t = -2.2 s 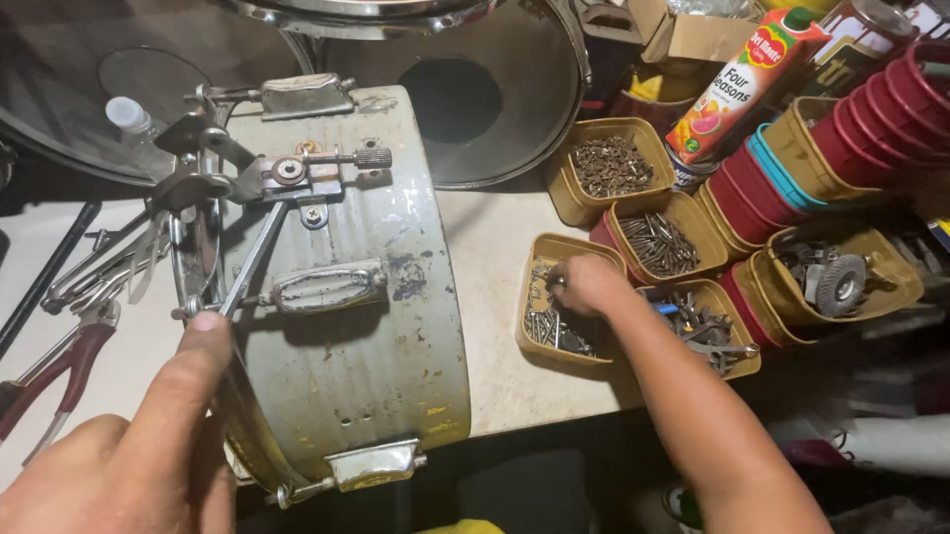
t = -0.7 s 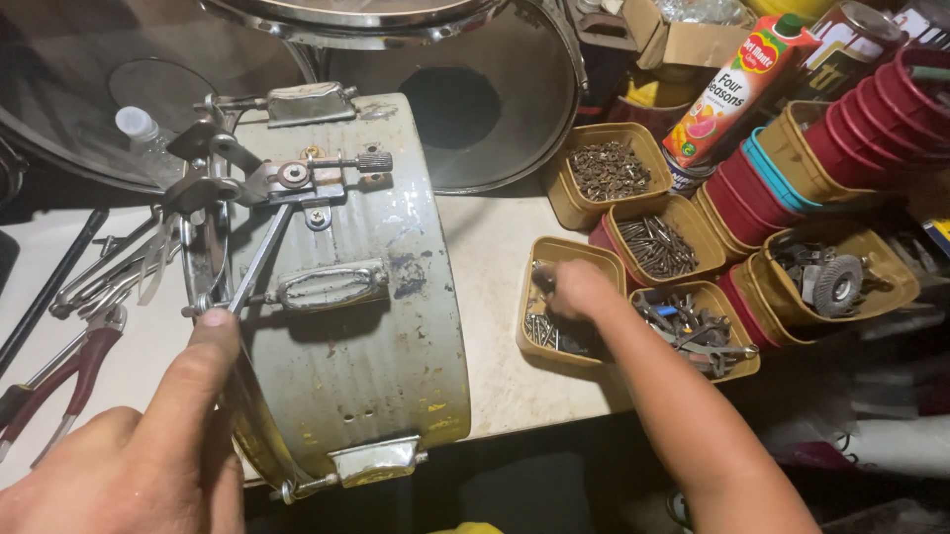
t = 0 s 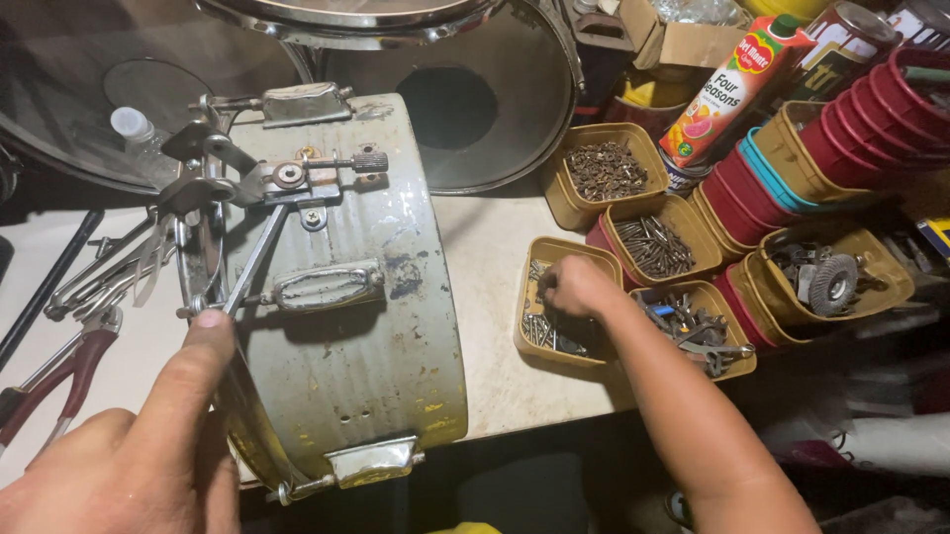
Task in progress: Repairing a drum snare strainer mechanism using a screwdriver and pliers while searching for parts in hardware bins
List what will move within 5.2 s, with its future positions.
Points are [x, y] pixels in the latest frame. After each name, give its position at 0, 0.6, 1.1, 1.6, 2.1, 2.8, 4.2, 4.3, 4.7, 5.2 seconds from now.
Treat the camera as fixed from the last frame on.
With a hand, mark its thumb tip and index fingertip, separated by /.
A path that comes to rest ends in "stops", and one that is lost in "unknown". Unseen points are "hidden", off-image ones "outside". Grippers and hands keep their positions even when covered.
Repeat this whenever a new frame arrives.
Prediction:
grey metal snare drum: [330, 292] [329, 295] [331, 299] [303, 308] [284, 313] [291, 315] [286, 315] stops
red-handled screwdriver: [237, 292] [240, 293] [241, 291] [227, 308] [215, 302] [224, 303] stops
left hand: [212, 454]/[218, 312] [210, 461]/[215, 306] [243, 450]/[234, 306] [183, 481]/[242, 322] [180, 469]/[231, 324] [190, 470]/[239, 325] [187, 470]/[237, 327] [195, 469]/[236, 327] [195, 467]/[236, 326] [187, 468]/[237, 327]
right hand: [548, 296]/[539, 287] [540, 297]/[545, 293] [545, 251]/[560, 247] [324, 184]/[302, 156] [244, 175]/[235, 174] [248, 177]/[248, 177] [280, 179]/[260, 171] [282, 185]/[266, 167] [260, 178]/[300, 163] [268, 185]/[285, 167]

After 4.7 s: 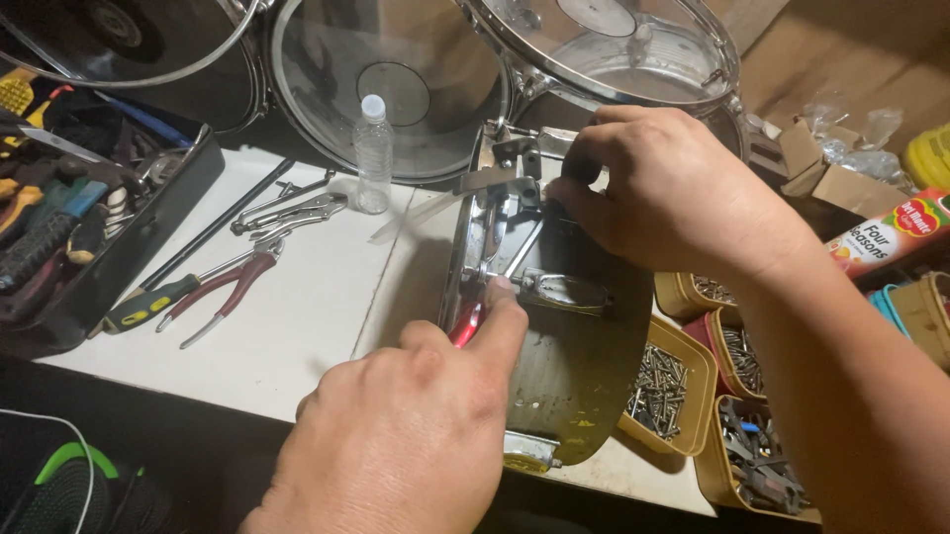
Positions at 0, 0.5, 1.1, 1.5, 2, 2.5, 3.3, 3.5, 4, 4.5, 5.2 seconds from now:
grey metal snare drum: [552, 301] [553, 301] [550, 303] [550, 302] [550, 304] [550, 303] [552, 310] [553, 309] [553, 309] [563, 306] [526, 287]
red-handled screwdriver: [508, 276] [508, 276] [508, 277] [508, 275] [509, 279] [510, 279] [513, 288] [514, 287] [513, 288] [514, 284] [460, 267]
left hand: [450, 392]/[496, 294] [451, 390]/[498, 295] [452, 393]/[498, 297] [448, 389]/[497, 295] [451, 395]/[499, 298] [455, 393]/[501, 298] [464, 400]/[507, 303] [461, 400]/[507, 306] [461, 402]/[505, 303] [465, 393]/[504, 302] [410, 358]/[452, 280]
right hand: [553, 190]/[577, 188] [557, 197]/[569, 187] [599, 173]/[588, 186] [595, 182]/[571, 193] [579, 195]/[570, 182] [571, 210]/[585, 187] [574, 212]/[609, 200] [573, 215]/[609, 202] [575, 222]/[601, 205] [739, 193]/[779, 188] [649, 382]/[632, 378]

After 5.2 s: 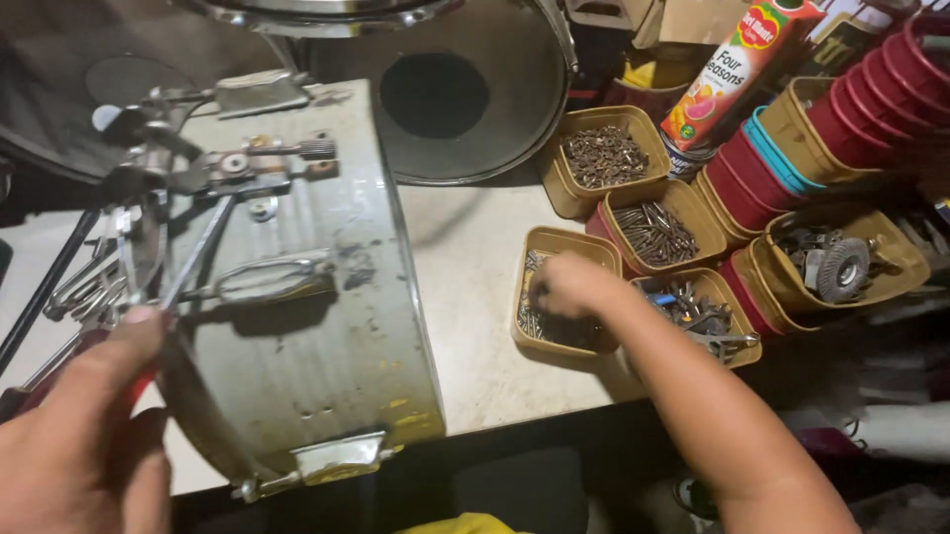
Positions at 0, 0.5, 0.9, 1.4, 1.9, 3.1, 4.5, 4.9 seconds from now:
grey metal snare drum: [289, 282] [270, 288] [271, 287] [277, 284] [318, 285] [206, 327] [215, 329] [208, 332]
red-handled screwdriver: [172, 297] [152, 311] [154, 311] [161, 307] [229, 291] [148, 313] [159, 312] [151, 315]
left hand: [141, 429]/[162, 318] [124, 417]/[170, 356] [133, 448]/[131, 339] [144, 456]/[143, 334] [229, 457]/[212, 311] [134, 463]/[163, 334] [139, 464]/[171, 330] [134, 467]/[162, 333]
right hand: [545, 300]/[531, 301] [553, 303]/[530, 302] [538, 303]/[530, 300] [528, 300]/[535, 294] [528, 307]/[540, 304] [251, 172]/[176, 138] [231, 187]/[215, 182] [221, 186]/[211, 176]

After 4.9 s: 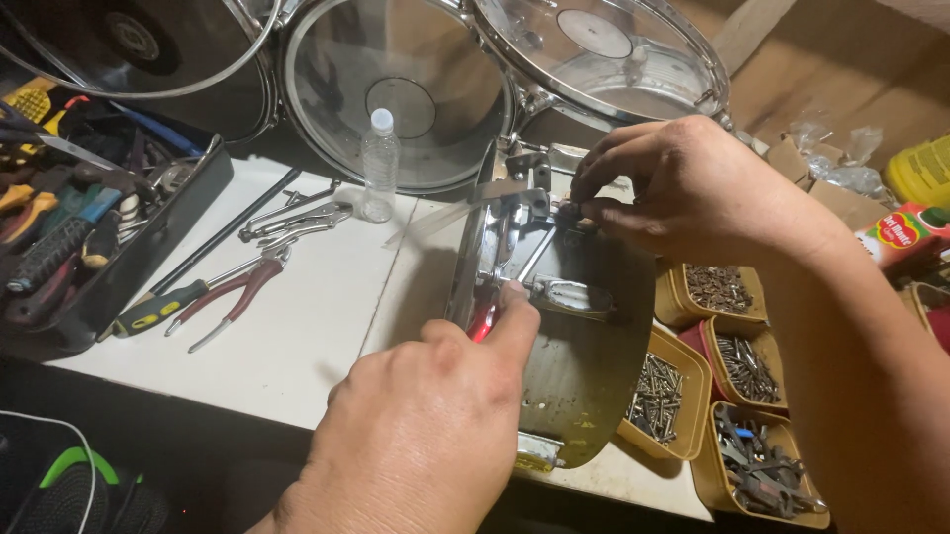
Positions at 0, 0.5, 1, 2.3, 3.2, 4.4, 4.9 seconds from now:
right hand: [587, 215]/[578, 205] [596, 209]/[577, 202] [584, 220]/[576, 209] [574, 211]/[586, 198] [587, 196]/[590, 187] [572, 203]/[606, 205] [580, 212]/[596, 207]

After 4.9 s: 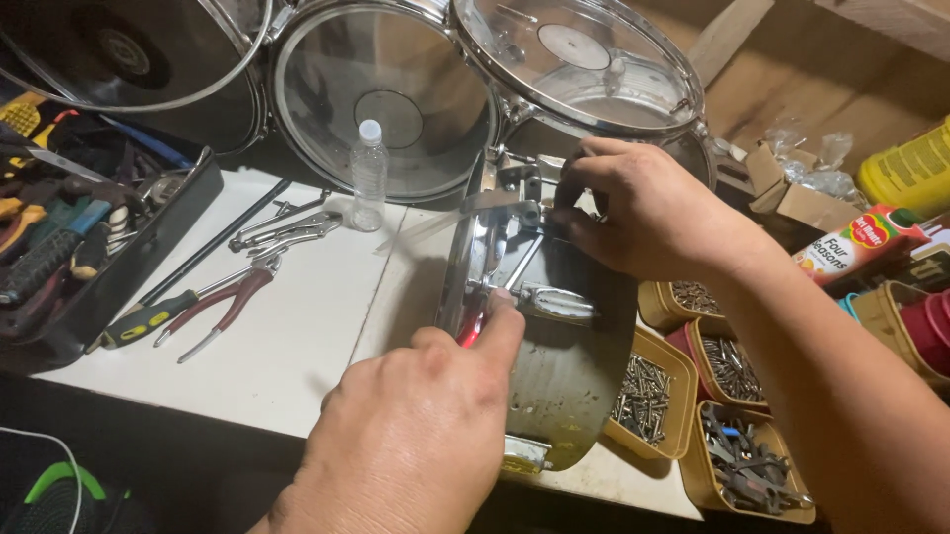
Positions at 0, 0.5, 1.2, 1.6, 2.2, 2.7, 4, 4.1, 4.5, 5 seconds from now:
right hand: [560, 217]/[575, 213] [556, 213]/[551, 217] [581, 200]/[575, 192] [571, 205]/[562, 191] [569, 210]/[571, 193] [573, 201]/[565, 194] [560, 213]/[565, 196] [567, 210]/[563, 195] stops

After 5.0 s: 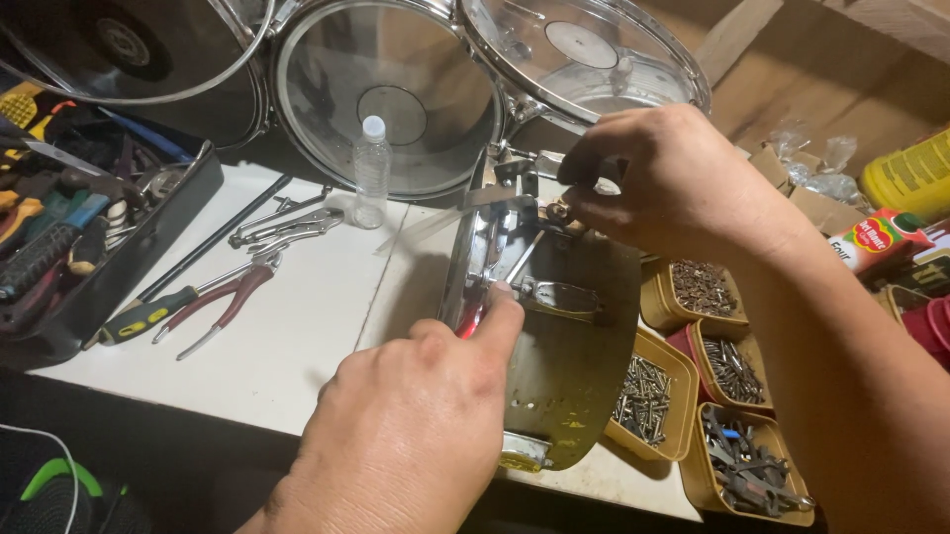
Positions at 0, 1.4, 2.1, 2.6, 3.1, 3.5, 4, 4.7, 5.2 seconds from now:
left hand: [456, 375]/[494, 299] [457, 373]/[493, 296] [457, 376]/[496, 298] [459, 374]/[497, 295] [472, 384]/[506, 306] [472, 377]/[510, 300] [490, 384]/[511, 293] [496, 377]/[511, 291] [488, 366]/[509, 289]
right hand: [572, 205]/[569, 191] [561, 217]/[566, 205] [559, 211]/[568, 210] [562, 210]/[560, 194] [589, 227]/[572, 208] [573, 214]/[572, 211] [572, 209]/[575, 208] [570, 212]/[579, 213] [578, 199]/[575, 208]

